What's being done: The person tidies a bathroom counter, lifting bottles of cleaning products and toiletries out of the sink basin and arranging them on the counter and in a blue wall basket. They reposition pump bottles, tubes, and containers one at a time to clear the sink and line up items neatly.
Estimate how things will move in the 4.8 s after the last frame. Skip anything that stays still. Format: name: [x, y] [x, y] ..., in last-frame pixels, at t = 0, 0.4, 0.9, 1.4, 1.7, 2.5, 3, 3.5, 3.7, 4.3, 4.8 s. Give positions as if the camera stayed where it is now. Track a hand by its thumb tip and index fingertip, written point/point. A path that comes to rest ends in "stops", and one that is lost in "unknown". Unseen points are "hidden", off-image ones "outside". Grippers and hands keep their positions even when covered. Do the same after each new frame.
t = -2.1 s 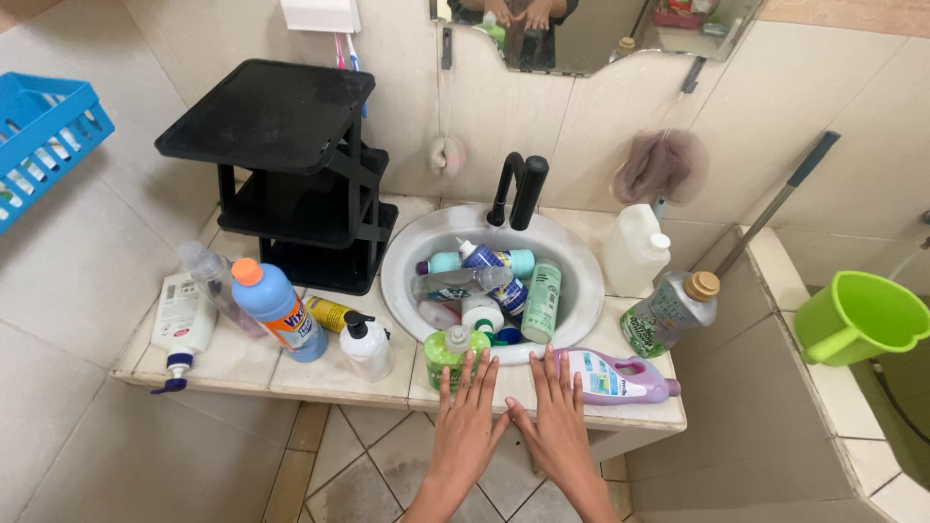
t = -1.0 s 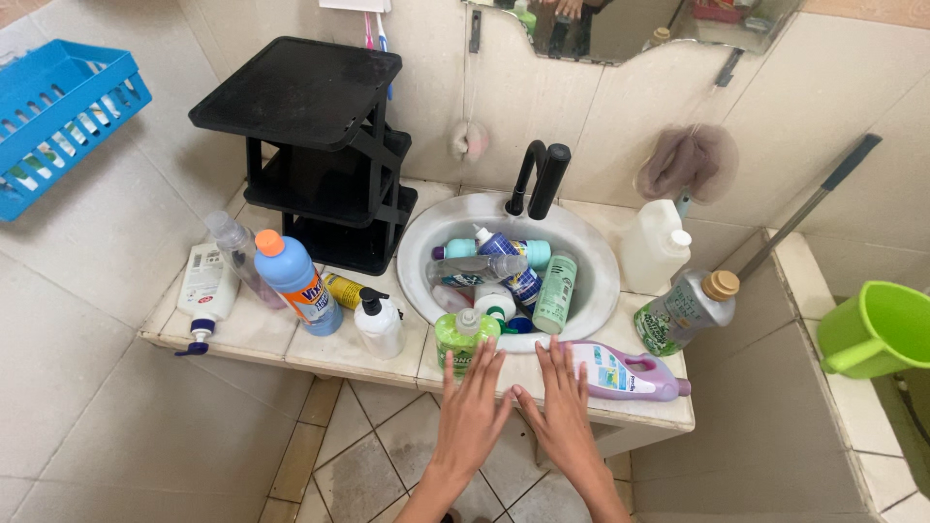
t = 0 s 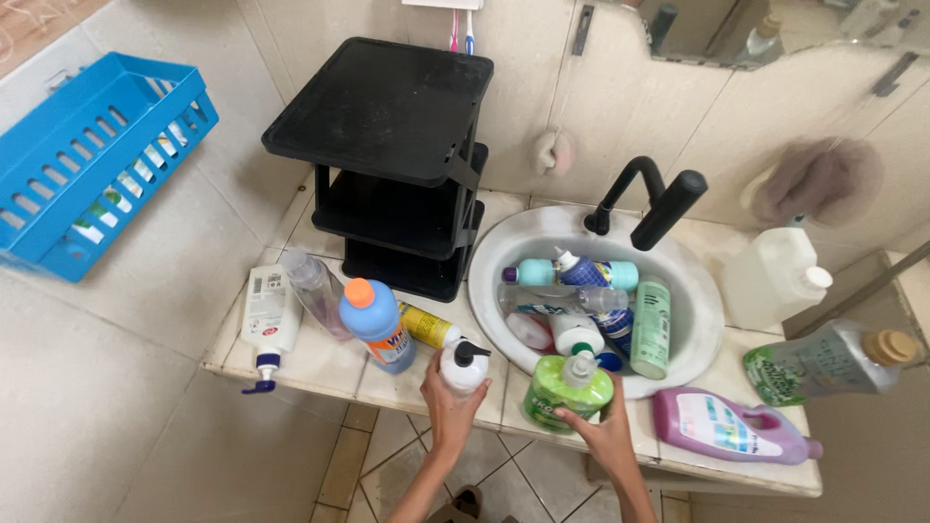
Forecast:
green soap bottle: [567, 391] [549, 329] [515, 323] [488, 305] [486, 309] [482, 317] [482, 317] [482, 317] [482, 317] [476, 314] [451, 311]
white bottle with black pump: [464, 368] [451, 324] [468, 364] [478, 368] [481, 371] [518, 369] [517, 351] stops
blue bottle with orange cap: [376, 324] [376, 324] [376, 324] [376, 324] [376, 324] [376, 324] [376, 324] [399, 299] [393, 307] [369, 307] [365, 305]
left hand: [488, 386]/[439, 352] [474, 347]/[431, 318] [490, 386]/[449, 348] [498, 391]/[460, 353] [501, 394]/[463, 356] [537, 397]/[491, 358] [457, 376]/[418, 360] [434, 325]/[379, 311] [429, 328]/[379, 312] [409, 333]/[357, 317] [411, 331]/[352, 316]
right hand: [558, 413]/[590, 372] [545, 361]/[576, 326] [510, 354]/[527, 306] [487, 337]/[495, 284] [486, 345]/[492, 282] [502, 396]/[536, 359] [511, 401]/[561, 356] [475, 366]/[464, 344] [477, 328]/[471, 284] [498, 320]/[475, 283] [475, 320]/[453, 280]

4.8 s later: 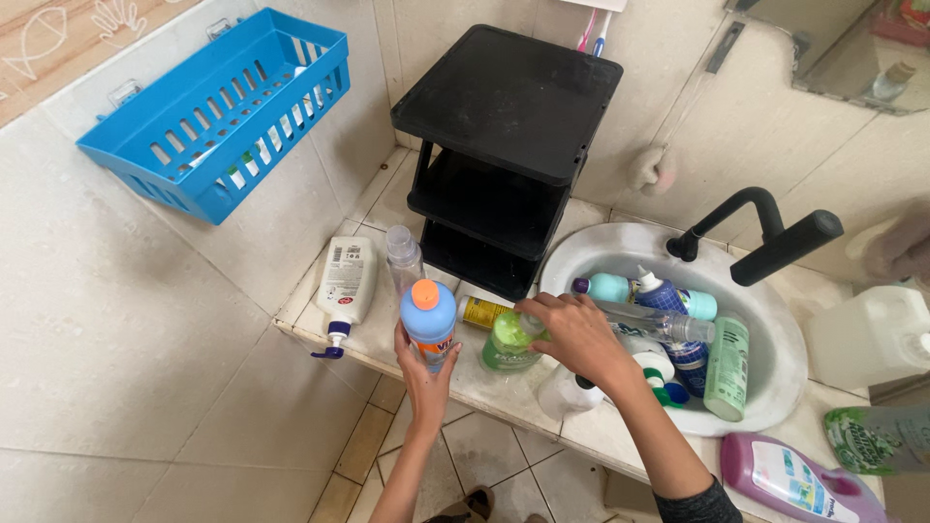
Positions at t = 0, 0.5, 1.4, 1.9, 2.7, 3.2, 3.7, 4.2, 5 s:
green soap bottle: [513, 340] [509, 328] [495, 367] [499, 350] [483, 351] stops
white bottle with black pump: [570, 392] [570, 392] [570, 392] [570, 392] [523, 382] stops
purple bottle with handle: [799, 484] [799, 484] [799, 484] [799, 484] [799, 484] [799, 484] [780, 506] [770, 503] [801, 501]
left hand: [460, 346]/[403, 320] [460, 346]/[411, 325] [506, 388]/[470, 342] [509, 379]/[471, 344] [491, 388]/[445, 360] [511, 459]/[487, 440] [689, 501]/[695, 453] [716, 515]/[719, 444] outside/[744, 458]
right hand: [533, 352]/[516, 305] [522, 326]/[521, 292] [513, 380]/[500, 346] [570, 419]/[654, 372] [498, 405]/[541, 374] [555, 449]/[603, 412] outside [767, 522]/outside [766, 517]/[815, 514]

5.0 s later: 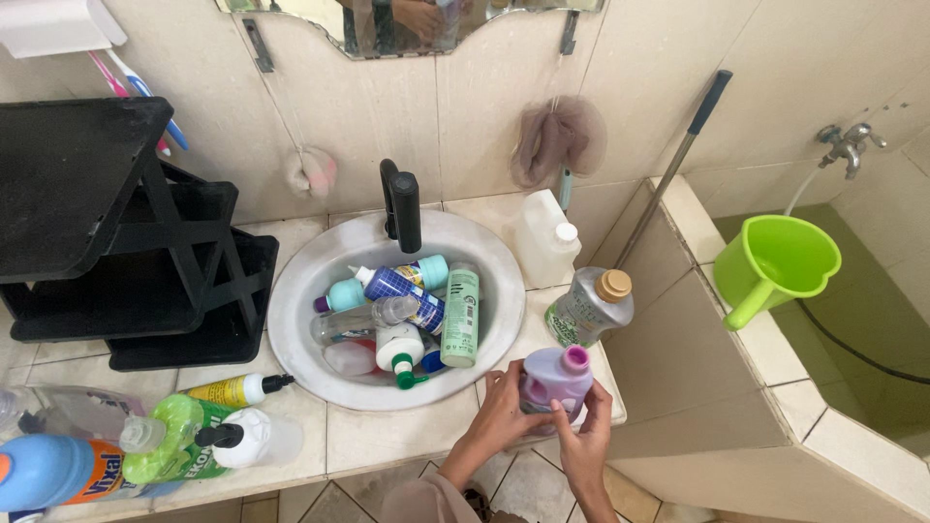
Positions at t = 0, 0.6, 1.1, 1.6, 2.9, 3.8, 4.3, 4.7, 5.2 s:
purple bottle with handle: [555, 381] [557, 375] [555, 377] [555, 377] [554, 367] [509, 349] [520, 360] [544, 359] [557, 346]
grey bottle with gold cap: [589, 305] [589, 305] [589, 305] [589, 305] [605, 299] [572, 286] stops
left hand: [557, 421]/[528, 364] [528, 426]/[507, 358] [378, 475]/[352, 425] outside/[112, 404] [556, 396]/[537, 353] [507, 372]/[487, 355] [515, 381]/[498, 360] [534, 380]/[523, 358] [545, 365]/[537, 342]
right hand: [554, 403]/[584, 378] [553, 392]/[591, 364] [620, 432]/[673, 404] [571, 460]/[566, 436] [595, 312]/[644, 283] [572, 303]/[600, 260] [563, 296]/[591, 241] [564, 299]/[603, 237] [565, 301]/[609, 241]

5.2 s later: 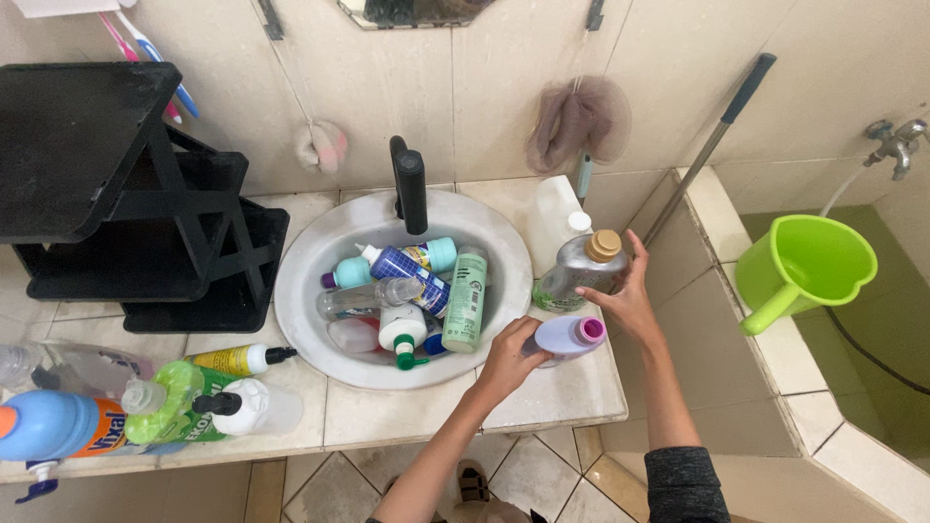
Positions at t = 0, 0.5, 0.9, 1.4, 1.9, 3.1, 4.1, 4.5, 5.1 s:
blue bottle with orange cap: [62, 426] [62, 426] [62, 426] [62, 426] [62, 426] [107, 412] [415, 340] [472, 330] [479, 329]
purple bottle with handle: [564, 337] [563, 331] [575, 337] [583, 332] stops
clear bottle with pink liquid: [76, 369] [76, 369] [76, 369] [76, 369] [76, 369] [76, 369] [138, 337] [137, 351] [143, 357]
left hand: [551, 356]/[544, 331] [555, 350]/[545, 320] [566, 359]/[554, 333] [546, 370]/[526, 322] [440, 360]/[418, 330] [210, 399]/[142, 401] [186, 348]/[119, 337] [150, 363]/[116, 343] [179, 372]/[106, 370]
right hand: [577, 292]/[628, 232] [600, 303]/[694, 244] [572, 349]/[639, 303] [602, 351]/[676, 317] [481, 338]/[491, 334] [86, 408]/[46, 376] [466, 237]/[496, 216] [500, 227]/[513, 248] [510, 228]/[516, 251]

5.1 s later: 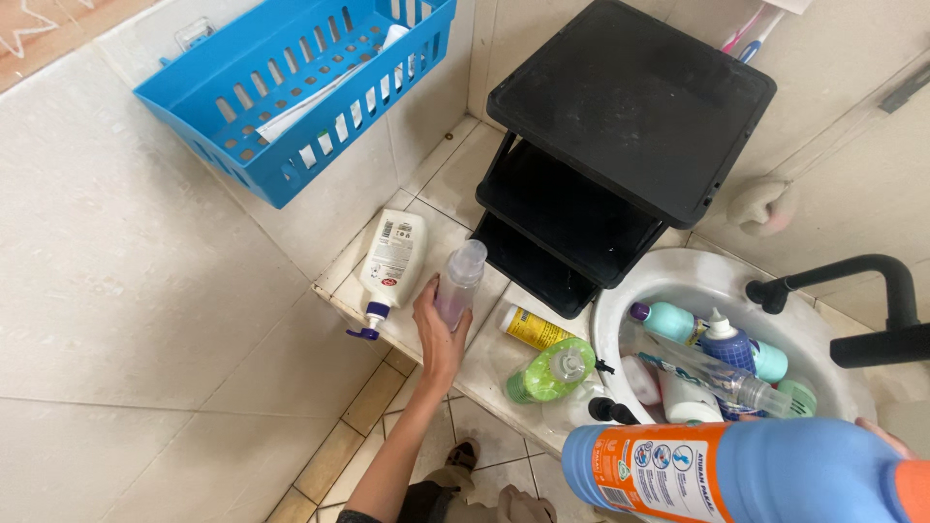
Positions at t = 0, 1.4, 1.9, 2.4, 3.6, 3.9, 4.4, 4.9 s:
blue bottle with orange cap: [748, 472] [700, 467] [693, 477] [687, 476] [723, 448] stops
black three-tier rack: [610, 154] [610, 154] [610, 154] [610, 154] [610, 154] [605, 149] [558, 120] [544, 94]
left hand: [468, 312]/[433, 278] [451, 321]/[410, 271] [454, 321]/[417, 274] [465, 334]/[421, 273] [538, 191]/[517, 176] [581, 164]/[565, 142] [534, 141]/[513, 106] [509, 107]/[488, 79]
right hand: [845, 395]/[819, 413] [684, 487]/[766, 462] [675, 507]/[742, 453] [632, 501]/[661, 450] [756, 218]/[747, 199] [707, 159]/[719, 143] [642, 122]/[668, 98] [615, 90]/[641, 68]

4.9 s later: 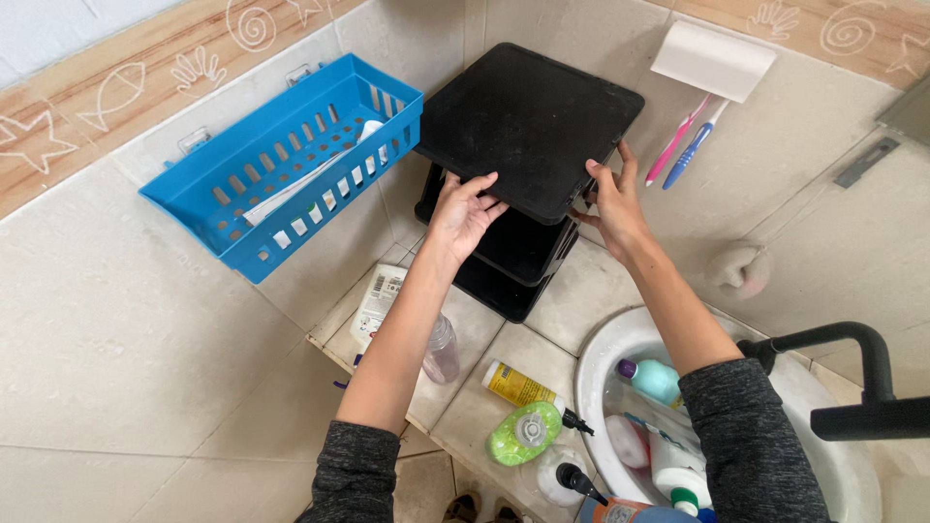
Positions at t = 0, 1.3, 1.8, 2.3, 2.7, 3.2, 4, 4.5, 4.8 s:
white and green toothpaste tube: [312, 179] [312, 179] [312, 179] [320, 182] [307, 108] [243, 25] [530, 317] [528, 342] [528, 342]
left hand: [492, 177]/[475, 150] [476, 275]/[461, 246] [441, 310]/[414, 265] [476, 323]/[445, 268] [254, 190]/[252, 176] [261, 124]/[244, 107] [392, 306]/[380, 298] [385, 340]/[375, 322] [422, 349]/[377, 301]
right hand: [591, 163]/[619, 140] [551, 280]/[544, 252] [335, 153]/[314, 150] [337, 179]/[309, 166] [326, 100]/[315, 83] [290, 2]/outside [524, 307]/[513, 294] [539, 311]/[531, 295] [545, 294]/[530, 270]

